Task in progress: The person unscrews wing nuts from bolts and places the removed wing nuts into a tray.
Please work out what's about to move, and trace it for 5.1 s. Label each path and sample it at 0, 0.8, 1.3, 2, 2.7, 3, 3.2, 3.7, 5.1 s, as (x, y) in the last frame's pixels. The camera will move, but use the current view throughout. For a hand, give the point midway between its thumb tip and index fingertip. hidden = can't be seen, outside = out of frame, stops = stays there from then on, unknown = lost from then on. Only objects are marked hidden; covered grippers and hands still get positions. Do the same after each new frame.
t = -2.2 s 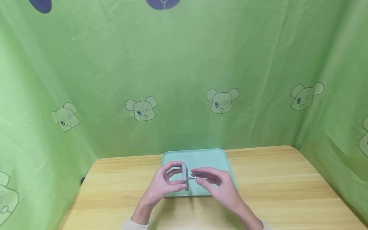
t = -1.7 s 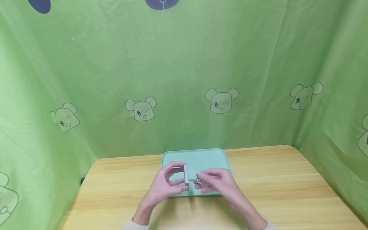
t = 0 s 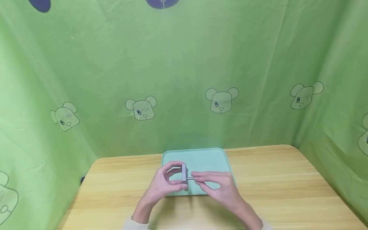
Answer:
right hand: (205, 181) (205, 176) (205, 179) (203, 180) (206, 173) (205, 178) stops

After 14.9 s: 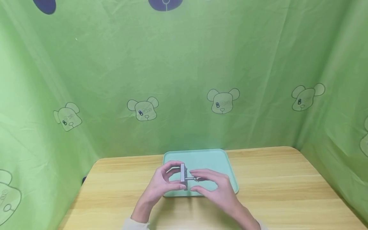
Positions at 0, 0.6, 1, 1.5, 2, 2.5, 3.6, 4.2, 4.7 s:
right hand: (201, 181) (207, 173) (205, 178) stops

